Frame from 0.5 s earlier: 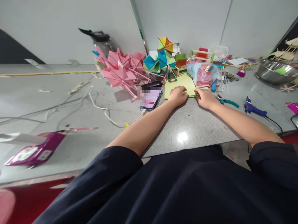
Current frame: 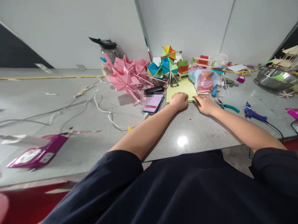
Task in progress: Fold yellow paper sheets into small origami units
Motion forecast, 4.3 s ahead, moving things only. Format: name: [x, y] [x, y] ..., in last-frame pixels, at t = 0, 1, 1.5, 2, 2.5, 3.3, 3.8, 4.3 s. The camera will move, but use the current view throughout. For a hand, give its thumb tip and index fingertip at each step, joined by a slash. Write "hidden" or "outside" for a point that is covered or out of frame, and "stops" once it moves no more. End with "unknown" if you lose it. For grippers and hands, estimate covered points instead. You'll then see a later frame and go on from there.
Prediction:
yellow paper sheet: [183, 89] [187, 86] [187, 95] [197, 125] [191, 125] [190, 127] [193, 128] [192, 130]
left hand: [186, 101]/[188, 102] [182, 98]/[185, 100] [180, 123]/[180, 125] [182, 143]/[187, 133] [180, 139]/[184, 126] [178, 129]/[183, 117] [183, 132]/[185, 117] [187, 132]/[188, 118]
right hand: [196, 104]/[192, 99] [197, 102]/[194, 99] [198, 110]/[195, 114] [206, 116]/[207, 119] [190, 119]/[188, 114] [185, 123]/[184, 117] [189, 126]/[183, 116] [189, 131]/[182, 115]

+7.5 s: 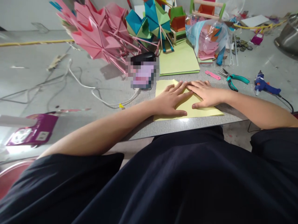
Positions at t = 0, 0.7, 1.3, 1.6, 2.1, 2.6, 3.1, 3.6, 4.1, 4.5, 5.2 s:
yellow paper sheet: [188, 104] [191, 105] [191, 103] [191, 103] [191, 104] [192, 105] [186, 98] [184, 96] [184, 94] [184, 94] [192, 104]
left hand: [188, 115]/[192, 92] [187, 114]/[191, 93] [187, 111]/[189, 90] [188, 112]/[189, 90] [187, 112]/[190, 91] [186, 110]/[192, 98] [193, 115]/[199, 108] [193, 116]/[200, 109] [192, 115]/[200, 109] [192, 115]/[200, 109] [188, 107]/[194, 99]
right hand: [190, 110]/[182, 87] [204, 113]/[187, 88] [208, 109]/[212, 99] [210, 110]/[215, 101] [212, 111]/[213, 100] [208, 111]/[211, 100] [207, 112]/[210, 100] [213, 113]/[211, 100] [215, 114]/[212, 99] [219, 112]/[214, 97] [208, 112]/[205, 97]

